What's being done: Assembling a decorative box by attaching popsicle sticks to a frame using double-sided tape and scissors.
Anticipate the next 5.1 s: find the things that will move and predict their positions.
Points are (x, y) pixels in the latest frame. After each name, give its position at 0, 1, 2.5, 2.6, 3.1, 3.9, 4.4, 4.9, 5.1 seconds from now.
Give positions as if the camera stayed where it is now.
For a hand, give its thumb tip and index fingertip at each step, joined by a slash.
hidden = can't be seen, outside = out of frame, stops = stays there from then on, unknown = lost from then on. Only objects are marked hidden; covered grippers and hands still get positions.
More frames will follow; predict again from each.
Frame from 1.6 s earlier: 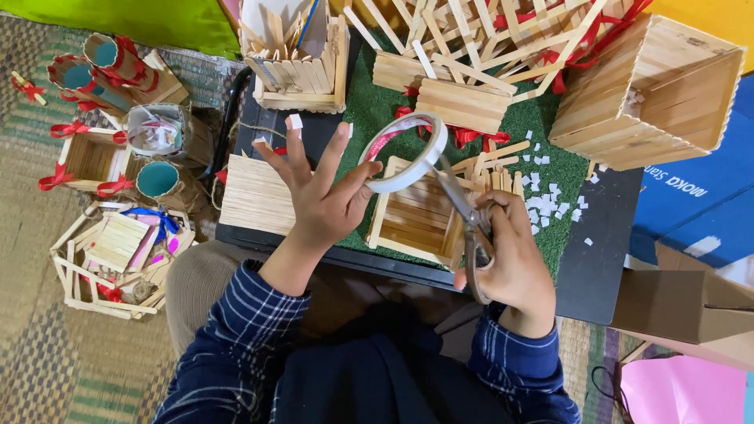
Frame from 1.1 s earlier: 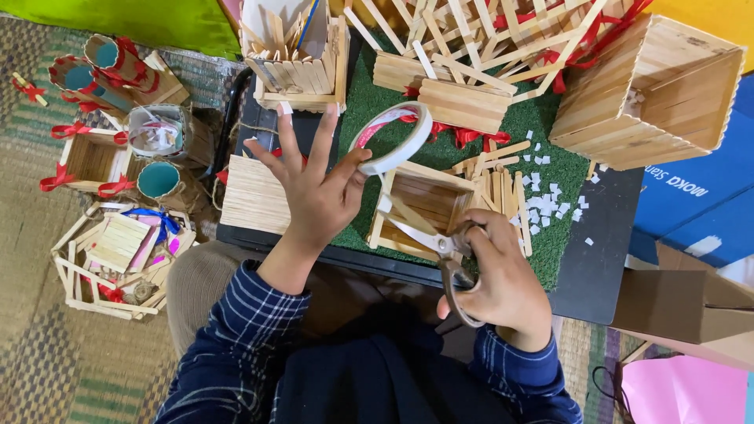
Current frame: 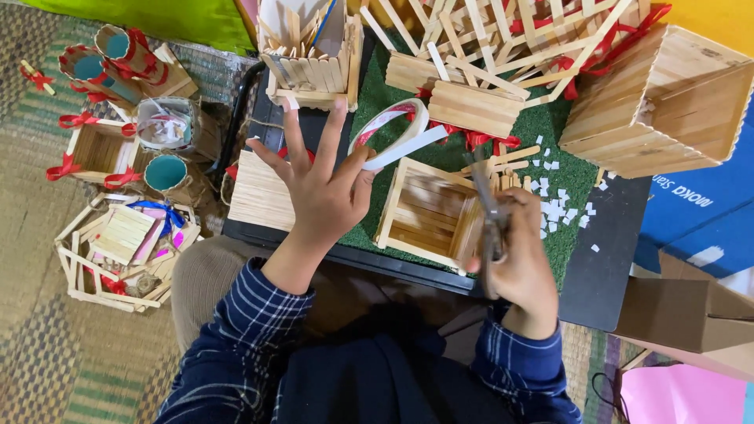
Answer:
white double-sided tape roll: (390, 134) (392, 143) (395, 152) (395, 152) (395, 152) (382, 129) (404, 147) (399, 143) (388, 154)
metal scissors: (490, 219) (497, 212) (430, 240) (428, 242) (422, 266) (485, 216) (472, 218) (481, 218) (499, 206)
left hand: (381, 154)/(369, 150) (380, 153)/(372, 156) (392, 205)/(395, 136) (386, 208)/(395, 139) (373, 239)/(401, 179) (358, 151)/(367, 139) (379, 170)/(388, 152) (378, 167)/(386, 149) (371, 172)/(381, 130)
right hand: (456, 269)/(488, 216) (457, 248)/(487, 219) (417, 274)/(454, 243) (413, 279)/(449, 245) (409, 312)/(441, 265) (443, 272)/(478, 220) (451, 269)/(473, 217) (453, 252)/(477, 219) (457, 256)/(497, 224)

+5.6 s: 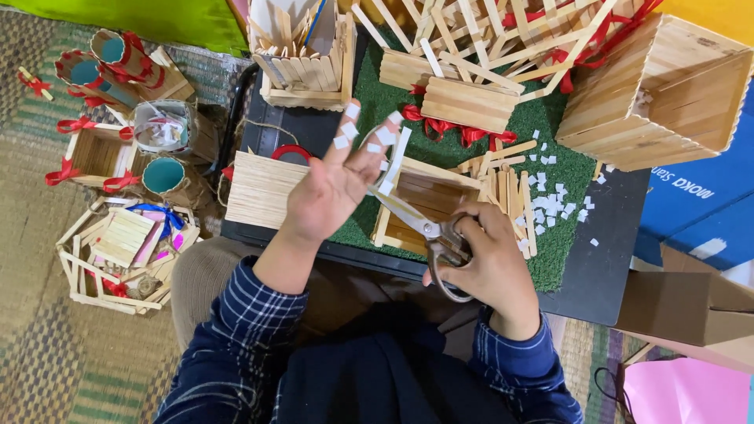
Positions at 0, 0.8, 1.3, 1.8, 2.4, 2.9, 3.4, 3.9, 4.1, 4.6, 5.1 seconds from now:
white double-sided tape roll: (381, 153) (381, 153) (381, 153) (381, 153) (381, 153) (381, 153) (382, 147) (370, 111) (369, 106) (407, 144) (418, 159)
metal scissors: (432, 232) (425, 241) (429, 259) (430, 267) (417, 255) (431, 251) (505, 211) (499, 199) (500, 202) (476, 215) (476, 219)
left hand: (307, 154)/(355, 100) (383, 194)/(375, 118) (379, 231)/(399, 159) (381, 244)/(408, 184) (372, 233)/(396, 158) (373, 210)/(392, 125) (368, 155)/(374, 115) (352, 143)/(349, 122) (352, 143)/(351, 108) (377, 177)/(388, 137) (383, 182)/(401, 149)
right hand: (417, 274)/(455, 239) (417, 288)/(452, 246) (418, 317)/(448, 265) (428, 343)/(449, 273) (407, 322)/(433, 258) (424, 324)/(453, 251) (460, 257)/(496, 213) (446, 250)/(486, 207) (454, 256)/(492, 214) (444, 284)/(477, 222) (448, 290)/(475, 234)

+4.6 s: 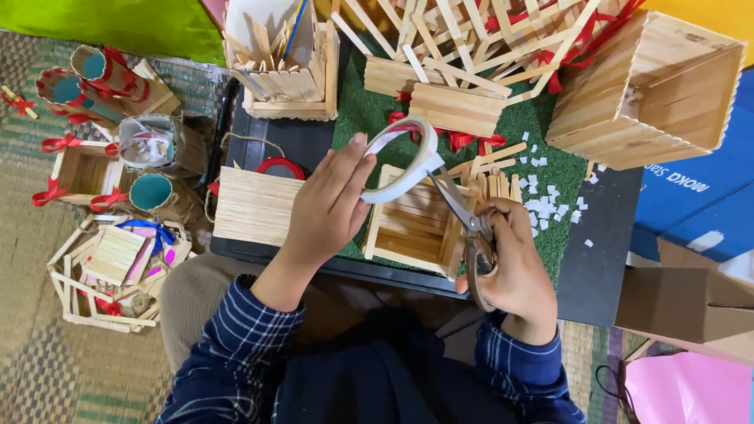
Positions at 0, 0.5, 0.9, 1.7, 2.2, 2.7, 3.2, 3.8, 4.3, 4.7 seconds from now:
white double-sided tape roll: (398, 159) (410, 173) (401, 165) (400, 162) (393, 159) (396, 173) stops
metal scissors: (471, 226) (471, 230) (471, 223) (473, 236) (509, 214) (431, 249) (430, 243) (412, 245) (408, 247) (413, 257)
left hand: (369, 193)/(378, 152) (376, 197)/(392, 164) (375, 188)/(390, 159) (374, 190)/(390, 164) (378, 176)/(381, 143) (321, 193)/(329, 116) (375, 206)/(344, 124) (355, 211)/(348, 129) (352, 214)/(358, 134) (357, 227)/(357, 155)
right hand: (441, 297)/(472, 232) (445, 303)/(471, 244) (444, 290)/(474, 239) (491, 319)/(466, 259) (479, 276)/(495, 226) (418, 297)/(454, 255) (422, 280)/(455, 250) (416, 275)/(444, 248) (416, 271)/(440, 249) (415, 289)/(445, 260)

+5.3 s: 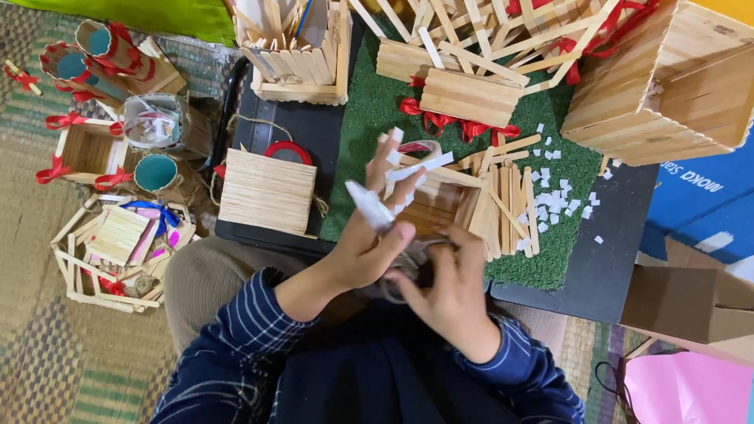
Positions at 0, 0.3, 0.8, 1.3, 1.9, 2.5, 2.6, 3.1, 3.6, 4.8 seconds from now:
white double-sided tape roll: (409, 159) (409, 159) (409, 159) (409, 159) (409, 159) (409, 159) (409, 159) (409, 159) (381, 137) (397, 158)
metal scissors: (395, 241) (398, 250) (442, 275) (406, 259) (406, 263) (366, 234) (363, 235) (495, 243) (499, 250) (475, 226)
left hand: (414, 224)/(429, 163) (411, 223)/(423, 168) (448, 261)/(470, 201) (407, 245)/(428, 222) (418, 272)/(442, 180) (351, 224)/(363, 135) (356, 229)/(347, 133) (382, 177)/(390, 137) (356, 140)/(353, 137) (385, 199)/(384, 189)
right hand: (390, 269)/(427, 253) (437, 272)/(447, 276) (438, 249)/(446, 233) (494, 244)/(484, 237) (456, 229)/(454, 242) (411, 267)/(425, 240) (401, 272)/(413, 241) (443, 249)/(491, 235) (470, 277)/(488, 244) (451, 286)/(475, 229)

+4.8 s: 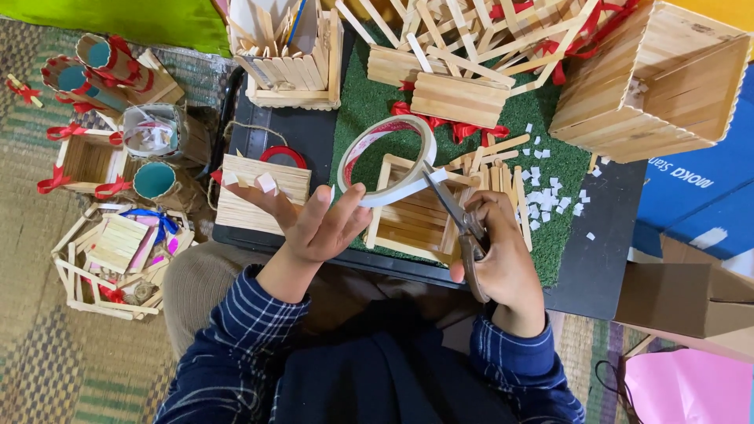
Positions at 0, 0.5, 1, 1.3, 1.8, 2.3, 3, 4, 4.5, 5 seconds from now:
white double-sided tape roll: (386, 160) (374, 136) (382, 133) stops
metal scissors: (465, 225) (500, 208) (451, 210) (432, 218) (427, 224) (424, 229) (428, 241) (558, 190) (567, 192) (567, 192)
left hand: (377, 201)/(375, 191) (361, 171)/(356, 157) (355, 165)/(365, 151) (369, 184)/(373, 183) (366, 194)/(349, 107) (361, 194)/(346, 119) (338, 177)/(264, 124) (386, 174)/(333, 101) (418, 194)/(374, 132) (352, 143)/(323, 122)
right hand: (443, 284)/(466, 228) (464, 244)/(497, 209) (453, 212)/(485, 210) (436, 220)/(470, 216) (432, 238)/(458, 220) (431, 250)/(455, 226) (436, 270)/(455, 240) (553, 212)/(581, 205) (441, 201)/(437, 190) (569, 166)/(564, 164)

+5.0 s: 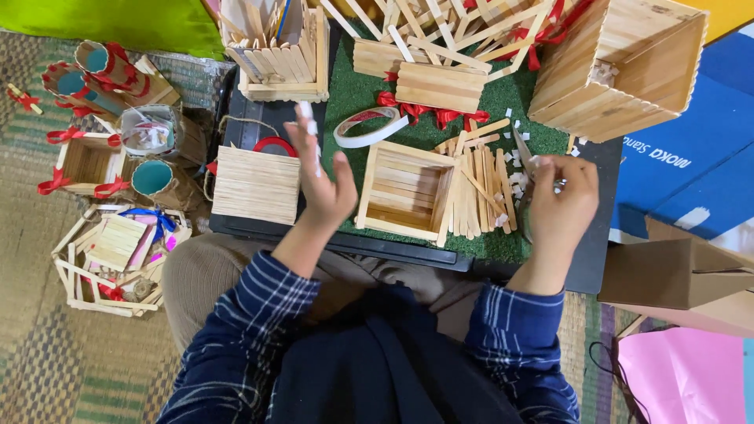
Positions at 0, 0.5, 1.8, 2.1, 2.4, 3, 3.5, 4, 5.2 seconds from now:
wooden popsicle stick: hidden hidden hidden hidden hidden hidden hidden (550, 128) (418, 183)
left hand: (340, 149)/(311, 128) (335, 137)/(322, 99) (343, 146)/(344, 102) (341, 149)/(341, 100) (339, 150)/(336, 100) (334, 153)/(333, 101) (330, 152)/(328, 100) (346, 150)/(346, 102) (424, 184)/(440, 166)
right hand: (548, 165)/(543, 163) (561, 155)/(560, 153) (548, 170)/(548, 167) (489, 202)/(487, 183) (509, 194)/(511, 180) (485, 205)/(483, 179) (483, 197)/(488, 187) (553, 149)/(554, 138) (425, 198)/(432, 187)

